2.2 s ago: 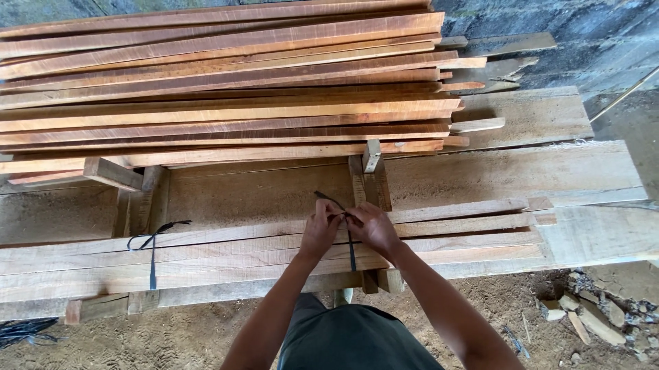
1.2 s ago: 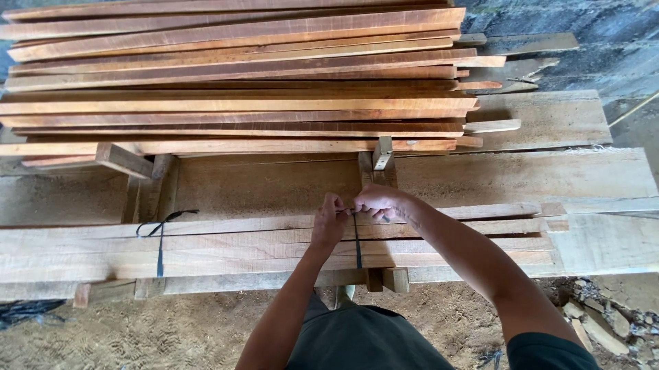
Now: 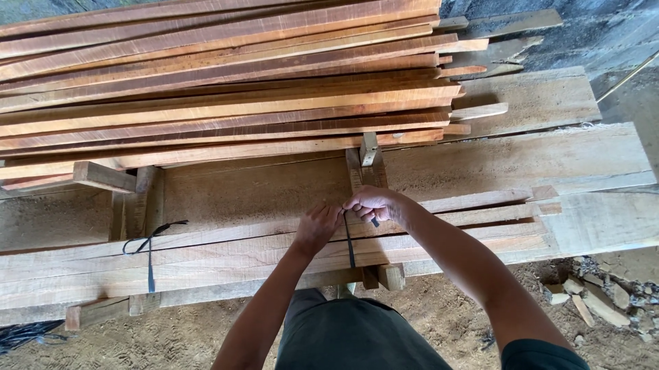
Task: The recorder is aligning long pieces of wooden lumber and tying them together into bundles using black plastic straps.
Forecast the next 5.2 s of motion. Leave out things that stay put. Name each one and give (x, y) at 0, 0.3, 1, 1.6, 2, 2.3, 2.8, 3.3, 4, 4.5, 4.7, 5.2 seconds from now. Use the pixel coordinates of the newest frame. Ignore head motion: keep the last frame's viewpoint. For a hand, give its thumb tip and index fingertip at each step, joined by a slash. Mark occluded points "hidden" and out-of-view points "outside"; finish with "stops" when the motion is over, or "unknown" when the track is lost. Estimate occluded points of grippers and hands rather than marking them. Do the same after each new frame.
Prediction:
bundle of pale wooden lumber: (263, 254) (263, 254) (263, 254) (263, 254) (263, 254) (263, 254) (263, 254) (263, 258) (244, 264) (234, 269) (230, 269) (232, 258)
black plastic strap: (348, 231) (347, 230) (348, 230) (346, 227) (348, 227) (347, 225) (346, 226) (352, 230) (352, 214) (335, 243) (335, 245) (343, 226)
left hand: (344, 209)/(337, 212) (339, 211)/(337, 208) (340, 209)/(337, 210) (338, 220)/(330, 221) (345, 215)/(338, 219) (341, 213)/(339, 222) (341, 220)/(336, 228) (315, 219)/(316, 220) (201, 260)/(191, 236) (194, 301)/(176, 263) (179, 286)/(178, 264) (180, 284)/(185, 246)
right hand: (346, 209)/(357, 201) (347, 207)/(355, 201) (348, 205)/(355, 199) (346, 200)/(350, 195) (343, 187)/(354, 191) (340, 181)/(346, 183) (341, 181)/(346, 186) (339, 181)/(349, 186) (323, 236)/(329, 216) (314, 292)/(322, 256) (337, 275)/(325, 253) (350, 269)/(330, 239)

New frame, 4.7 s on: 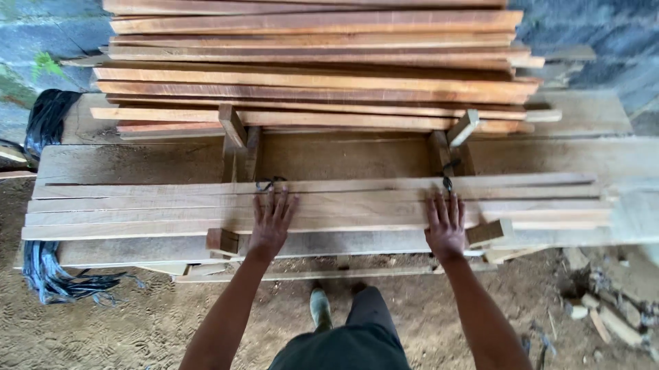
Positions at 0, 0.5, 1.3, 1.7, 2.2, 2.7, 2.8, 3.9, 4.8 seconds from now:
bundle of pale wooden lumber: (340, 205) (340, 196) (344, 168) (344, 171) (347, 168) (352, 169) (351, 169) (381, 169) (380, 169)
black plastic strap: (447, 181) (453, 166) hidden hidden (465, 161) (460, 163) (456, 165) hidden hidden
left hand: (282, 223)/(298, 193) (283, 221)/(299, 182) (274, 187)/(276, 145) (292, 189)/(280, 151) (327, 186)/(326, 152) (352, 185)/(348, 153) (373, 185)/(371, 156) (450, 184)/(451, 152) (463, 185)/(459, 154)
right hand: (432, 218)/(430, 192) (444, 214)/(433, 183) (442, 188)/(448, 141) (413, 187)/(436, 150) (387, 183)/(399, 157) (385, 182)/(394, 155) (386, 184)/(391, 157) (532, 182)/(542, 153) (530, 180)/(544, 156)

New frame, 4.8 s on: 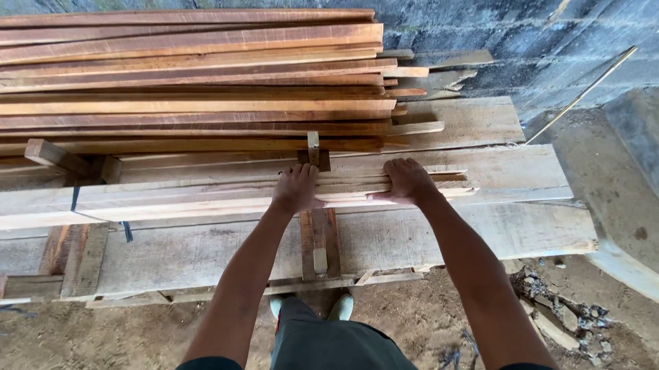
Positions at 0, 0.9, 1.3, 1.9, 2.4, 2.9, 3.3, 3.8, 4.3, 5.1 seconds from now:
bundle of pale wooden lumber: (196, 197) (181, 194) (170, 202) (182, 198) (172, 200) (161, 198) (154, 205) (124, 213) (113, 210) (78, 206)
black plastic strap: hidden hidden (289, 193) (293, 187) (283, 189) (266, 190) (226, 198) (173, 206) (155, 204) hidden
left hand: (320, 206)/(311, 174) (317, 204)/(315, 173) (249, 210)/(246, 178) (155, 215)/(145, 182) (149, 216)/(140, 184) (129, 220)/(119, 184) (10, 229)/outside (10, 231)/outside outside outside
right hand: (375, 200)/(389, 174) (374, 201)/(388, 174) (343, 207)/(360, 174) (236, 209)/(239, 179) (231, 212)/(234, 182) (200, 212)/(217, 180) (95, 221)/(116, 186) (78, 221)/(87, 194) (74, 222)/(95, 194) (34, 225)/(53, 190)

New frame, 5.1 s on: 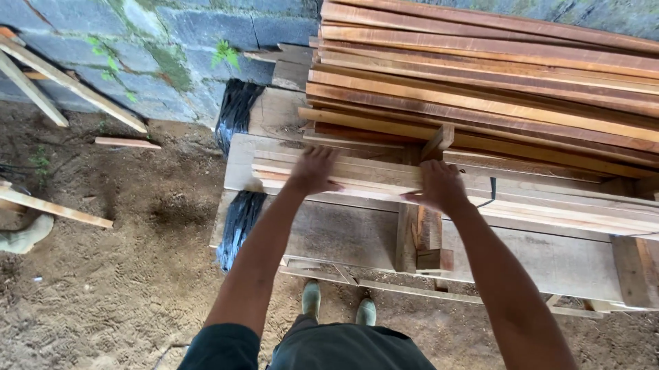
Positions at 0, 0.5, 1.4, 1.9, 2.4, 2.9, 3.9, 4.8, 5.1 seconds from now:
bundle of pale wooden lumber: (535, 199) (520, 199) (527, 208) (552, 216) (555, 207) (562, 209) (542, 207) (554, 205) (548, 205)
left hand: (335, 191)/(340, 152) (234, 143)/(255, 138) (257, 150)/(263, 150) (289, 158)/(285, 159) (413, 194)/(399, 168) (428, 205)/(422, 171) (513, 223)/(510, 187) (518, 214)/(513, 183) (517, 216)/(509, 185)
right hand: (407, 200)/(424, 170) (367, 195)/(384, 164) (356, 197)/(376, 171) (380, 206)/(381, 170) (487, 215)/(496, 179) (494, 216)/(514, 191) (537, 222)/(539, 187) (596, 224)/(619, 200) (592, 227)/(612, 205)

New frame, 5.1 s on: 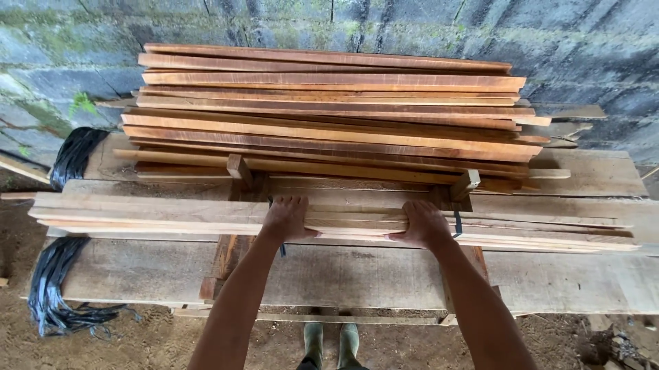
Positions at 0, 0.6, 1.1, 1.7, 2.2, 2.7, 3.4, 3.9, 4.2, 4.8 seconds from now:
bundle of pale wooden lumber: (345, 223) (347, 249) (349, 222) (348, 222) (347, 223) (349, 224) (350, 230) (349, 230) (348, 214) (349, 212)
black plastic strap: (457, 224) (468, 249) (452, 225) (453, 226) (452, 225) (453, 229) (455, 231) (480, 230) (464, 200) (461, 214)
left hand: (313, 237)/(302, 208) (319, 259)/(305, 231) (320, 222)/(310, 193) (351, 228)/(351, 204) (302, 244)/(314, 215) (306, 233)/(323, 215) (298, 248)/(319, 223) (295, 243)/(307, 211) (289, 227)/(301, 195) (327, 231)/(329, 193)
right hand: (392, 240)/(406, 216) (397, 261)/(413, 240) (399, 220)/(408, 196) (352, 223)/(357, 202) (409, 254)/(411, 216) (414, 250)/(412, 219) (418, 251)/(409, 219) (423, 247)/(416, 216) (420, 236)/(422, 194) (372, 231)/(375, 190)

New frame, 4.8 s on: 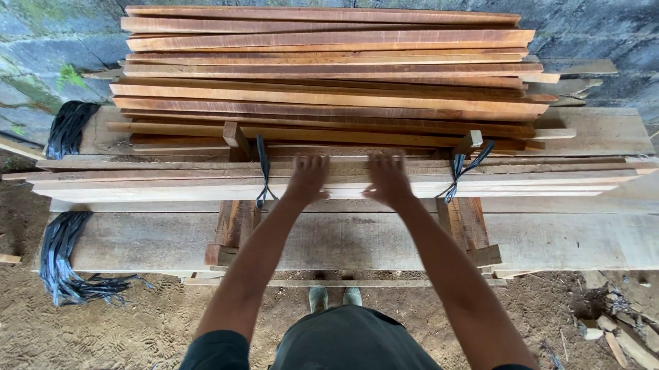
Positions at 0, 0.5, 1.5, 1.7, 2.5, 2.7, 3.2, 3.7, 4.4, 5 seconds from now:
bundle of pale wooden lumber: (345, 177) (345, 179) (341, 180) (339, 181) (347, 188) (348, 197) (348, 199) (345, 185) (345, 177) (344, 179)
black plastic strap: (457, 175) (457, 174) (456, 173) (456, 175) (459, 179) (459, 188) (460, 175) (445, 180) (440, 171) (444, 177)
left hand: (324, 197)/(324, 159) (317, 198)/(317, 165) (313, 201)/(313, 164) (312, 199)/(311, 160) (314, 203)/(306, 172) (312, 212)/(305, 182) (317, 213)/(308, 183) (316, 184)/(310, 157) stops
right hand: (369, 195)/(371, 153) (388, 194)/(388, 160) (392, 199)/(397, 165) (390, 199)/(396, 162) (391, 204)/(401, 175) (391, 213)/(401, 184) (393, 210)/(398, 179) (386, 191)/(394, 159) (382, 185)/(392, 154) (385, 185)/(397, 154)

